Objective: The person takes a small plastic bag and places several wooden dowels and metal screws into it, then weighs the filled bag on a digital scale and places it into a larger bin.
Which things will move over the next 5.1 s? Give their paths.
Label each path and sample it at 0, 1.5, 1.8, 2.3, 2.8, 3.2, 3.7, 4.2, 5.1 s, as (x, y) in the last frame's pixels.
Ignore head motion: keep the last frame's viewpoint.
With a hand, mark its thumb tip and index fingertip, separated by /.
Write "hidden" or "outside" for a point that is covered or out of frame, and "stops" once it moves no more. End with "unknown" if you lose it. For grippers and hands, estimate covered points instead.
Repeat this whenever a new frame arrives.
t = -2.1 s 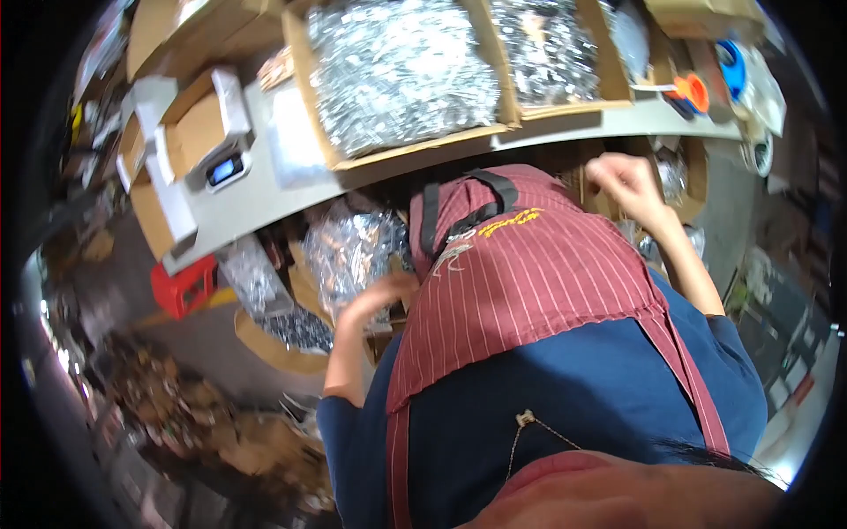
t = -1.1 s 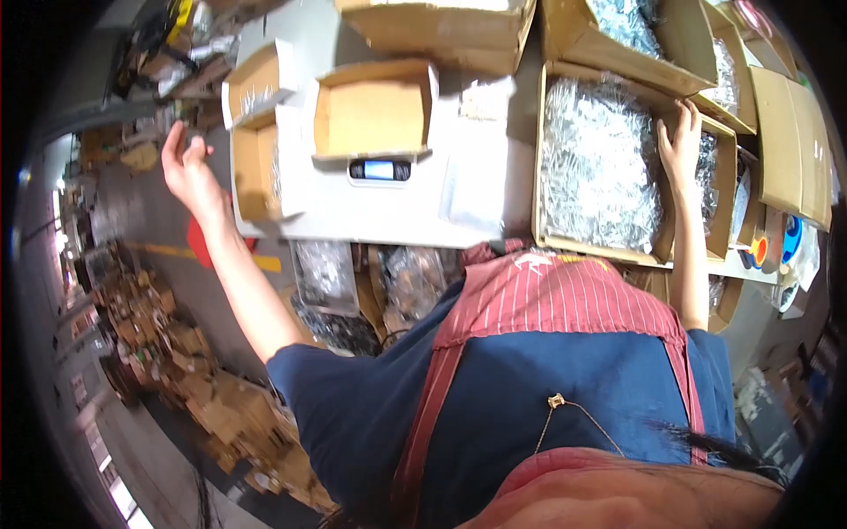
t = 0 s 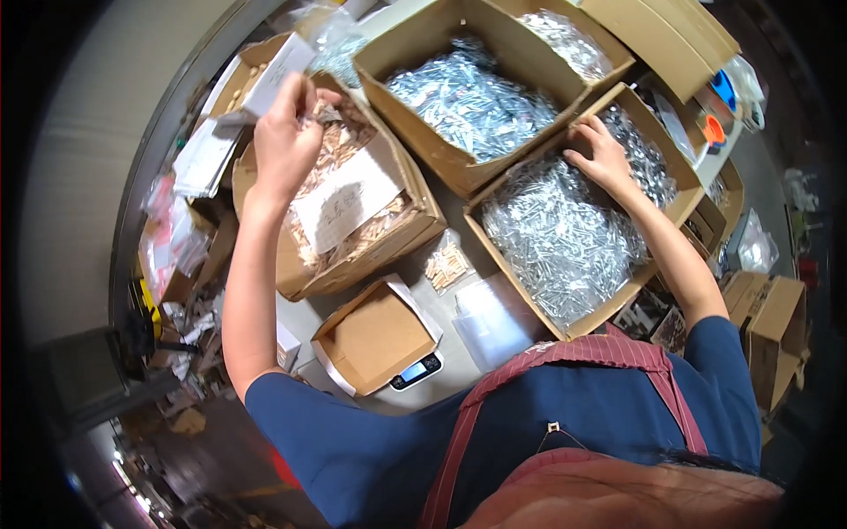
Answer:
small packet of wooden dowels: (324, 116) (643, 208) (673, 178) (660, 199) (673, 171) (687, 168) (676, 192) (681, 203) (674, 225)
small packet of bluish screws: hidden (607, 188) (642, 160) (632, 180) (637, 154) (650, 151) (645, 180) hidden hidden
small packet of white caps: hidden hidden (519, 55) (513, 55) (617, 60) (649, 116) (646, 159) (657, 181) (646, 211)
small packet of black parts: hidden hidden hidden hidden hidden hidden (657, 155) (671, 141) (639, 204)
left hand: (311, 114)/(317, 95) (583, 156)/(596, 169) (627, 131)/(635, 138) (624, 156)/(616, 149) (633, 129)/(619, 120) (651, 131)/(632, 123) (637, 150)/(631, 146) (658, 173)/(641, 156) (634, 183)/(632, 184)
right hand: (569, 153)/(576, 132) (515, 29)/(512, 29) (523, 55)/(517, 47) (518, 59)/(513, 53) (635, 68)/(628, 68) (672, 134)/(669, 133) (661, 156)/(658, 144) (680, 138)/(676, 132) (644, 156)/(638, 152)

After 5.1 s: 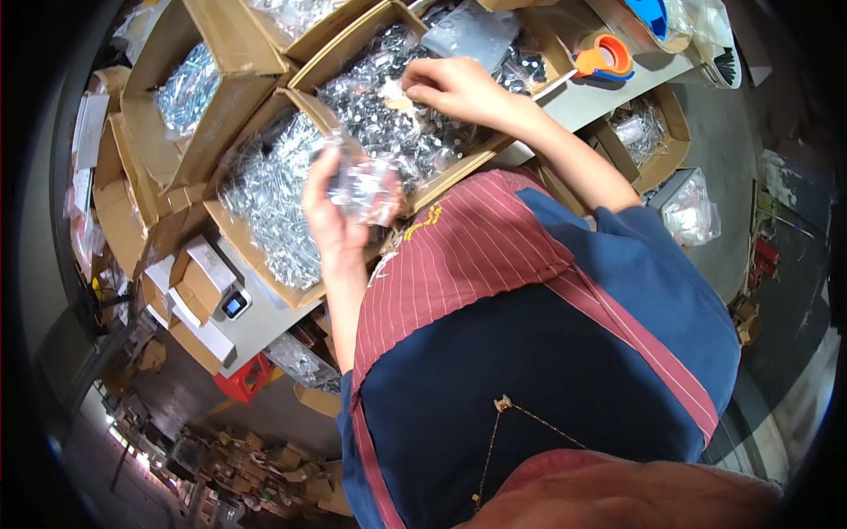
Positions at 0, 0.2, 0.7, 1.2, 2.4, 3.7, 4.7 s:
small packet of wooden dowels: (377, 209) (345, 223) (342, 266) (332, 308) (228, 285) (199, 298) (199, 298)
small packet of white caps: (361, 181) (327, 204) (314, 262) (294, 314) (207, 317) hidden hidden
small packet of black parts: (347, 175) (307, 197) (298, 262) (279, 318) (198, 319) hidden hidden
small packet of dark metal fittings: hidden hidden (387, 80) (316, 139) (197, 311) hidden hidden
small packet of silver screws: hidden hidden hidden hidden (177, 290) (194, 269) (194, 269)
clear zip bag with red seal line: hidden hidden (264, 278) (264, 278) (264, 278) (244, 322) (265, 352)
left hand: (332, 150)/(345, 146) (278, 204)/(288, 189) (280, 255)/(286, 248) (268, 305)/(271, 290) (188, 320)/(184, 304) (222, 345)/(223, 338) (251, 350)/(257, 351)
right hand: (409, 92)/(412, 84) (379, 95)/(377, 86) (377, 84)/(384, 74) (333, 132)/(337, 131) (260, 211)/(266, 209) (249, 329)/(231, 292) (257, 360)/(258, 349)

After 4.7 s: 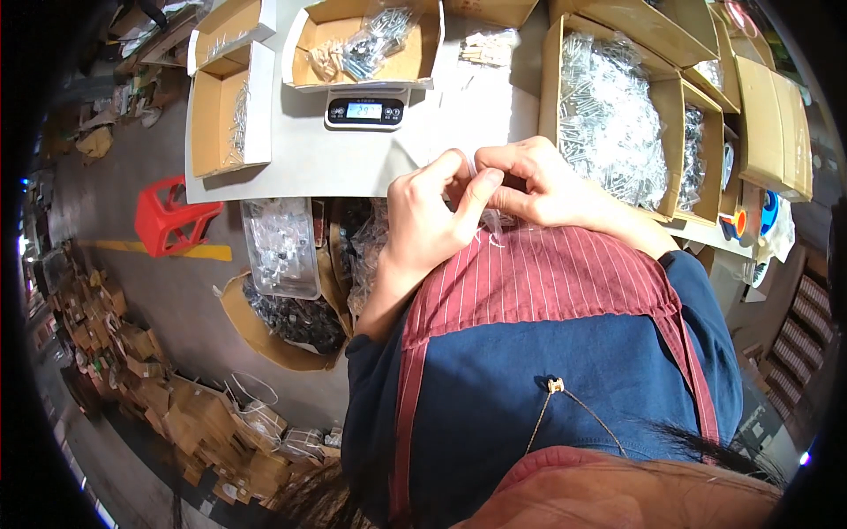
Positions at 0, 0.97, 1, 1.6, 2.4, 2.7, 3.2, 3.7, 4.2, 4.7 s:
small packet of wooden dowels: (327, 60) (327, 60) (327, 60) (327, 60) (355, 95) (375, 130) (401, 148) (426, 141) (416, 161) (440, 173)
clear zip bag with red seal line: (474, 196) (448, 163) (443, 163) (383, 174) (415, 160) (425, 166) (444, 178) (411, 181) (457, 187) (443, 188)
left hand: (483, 174)/(471, 184) (440, 168)/(427, 170) (439, 166)/(425, 165) (363, 192)/(352, 181) (383, 150)/(384, 145) (389, 160)/(391, 151) (411, 173)/(413, 157) (384, 161)/(391, 158) (429, 179)/(431, 166) (412, 168)/(418, 162)
right hand: (481, 193)/(494, 182) (489, 164)/(479, 152) (484, 163)/(471, 147) (362, 59)/(342, 38) (395, 74)/(374, 73) (411, 103)/(388, 95) (428, 110)/(415, 111) (457, 122)/(440, 110) (461, 129)/(443, 124) (483, 150)/(454, 154)

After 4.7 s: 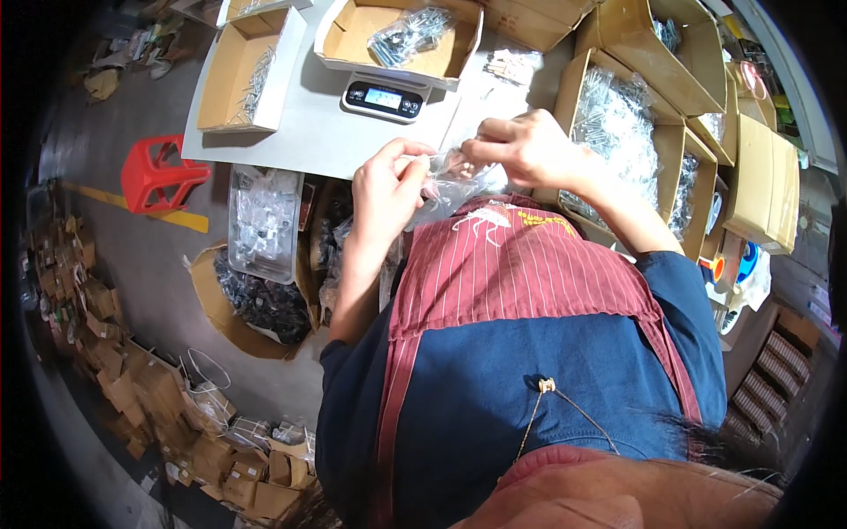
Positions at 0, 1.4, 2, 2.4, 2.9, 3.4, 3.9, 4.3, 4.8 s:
small packet of wooden dowels: (457, 165) hidden hidden (424, 167) (429, 159) (424, 166) hidden hidden hidden
small packet of white caps: hidden hidden hidden (435, 37) (433, 61) (408, 74) (414, 130) hidden hidden
small packet of black parts: hidden hidden hidden hidden hidden hidden (423, 49) (417, 42) (413, 35)
small packet of dark metal fittings: hidden (400, 43) (432, 148) hidden hidden hidden hidden hidden hidden
clear zip bag with red seal line: (450, 185) (421, 179) (438, 153) (424, 157) (427, 146) (427, 148) (420, 163) (422, 137) (410, 140)
left hand: (426, 159)/(432, 154) (401, 156)/(399, 151) (409, 142)/(412, 137) (394, 160)/(393, 155) (395, 140)/(395, 140) (396, 139)/(397, 137) (396, 139)/(396, 130) (393, 136)/(391, 128) (382, 138)/(380, 128)
right hand: (499, 154)/(472, 151) (411, 34)/(399, 32) (416, 62)/(414, 50) (446, 32)/(455, 34) (481, 60)/(460, 72) (457, 76)/(441, 76) (443, 123)/(432, 116) (435, 43)/(430, 37) (429, 39)/(427, 33)

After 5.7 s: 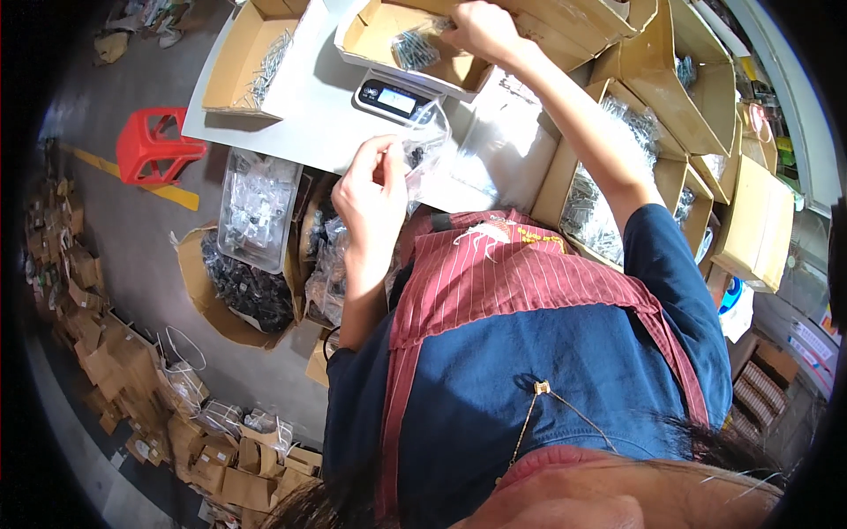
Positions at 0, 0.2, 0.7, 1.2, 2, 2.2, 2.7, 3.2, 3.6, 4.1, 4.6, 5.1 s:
small packet of bluish screws: (412, 53) (412, 53) (412, 53) (409, 45) (428, 77) (421, 140) (418, 141) (433, 183) (436, 179) (436, 166) hidden hidden
small packet of silver screws: (434, 32) (424, 49) (417, 150) hidden hidden hidden hidden hidden hidden hidden hidden hidden
clear zip bag with red seal line: (423, 156) (419, 146) (415, 170) (424, 153) (423, 160) (413, 168) (411, 168) (431, 188) (423, 180) (426, 170) (402, 174) (399, 149)
left hand: (397, 146)/(395, 141) (387, 142)/(386, 136) (380, 152)/(381, 145) (396, 149)/(395, 145) (396, 139)/(396, 135) (378, 143)/(380, 137) (382, 156)/(381, 146) (391, 170)/(389, 156) (378, 164)/(371, 140) (401, 159)/(401, 150) (386, 158)/(385, 134) (391, 137)/(384, 131)
right hand: (445, 31)/(460, 20) (449, 44)/(433, 36) (429, 132)/(418, 122) (404, 59)/(413, 37) (451, 98)/(420, 63) (428, 137)/(404, 128) (420, 131)/(402, 118) (452, 177)/(428, 153) (465, 217)/(473, 185) (460, 176)/(456, 161) (425, 188)/(421, 168) (427, 156)/(439, 141)

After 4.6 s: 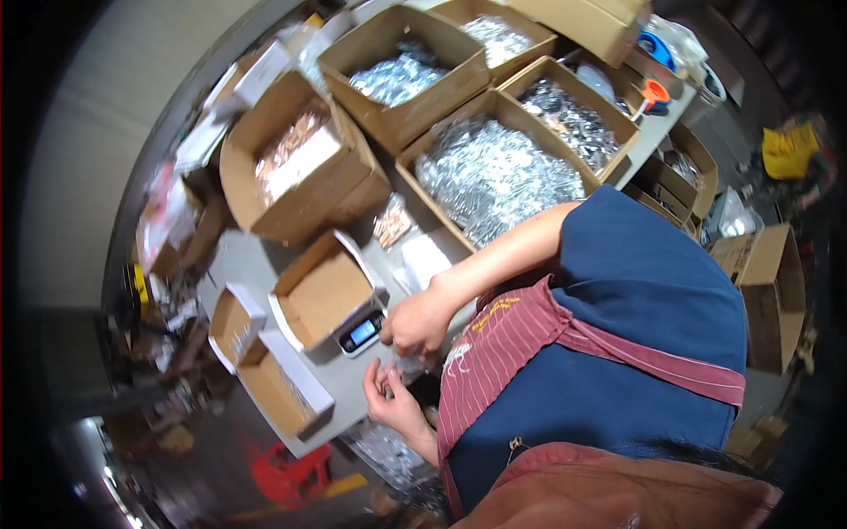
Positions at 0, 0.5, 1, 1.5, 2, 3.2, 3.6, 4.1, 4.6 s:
small packet of wooden dowels: hidden hidden hidden hidden hidden hidden hidden (598, 312) (513, 377)
small packet of bluish screws: hidden hidden hidden hidden (484, 405) (644, 294) (656, 254) (614, 279) (478, 374)
clear zip bag with red seal line: (408, 366) (389, 359) (407, 332) (434, 370) (467, 413) (605, 320) (618, 275) (581, 279) (496, 372)
left hand: (390, 370)/(374, 361) (379, 358)/(374, 359) (398, 315)/(393, 316) (384, 338)/(378, 339) (449, 441)/(446, 441) (566, 370)/(559, 374) (576, 323)/(569, 322) (548, 314)/(537, 297) (480, 373)/(484, 364)
right hand: (425, 357)/(411, 351) (402, 347)/(398, 330) (395, 329)/(394, 316) (396, 342)/(395, 330) (490, 398)/(477, 388) (617, 282)/(614, 275) (641, 238)/(638, 230) (609, 275)/(546, 250) (517, 365)/(484, 356)

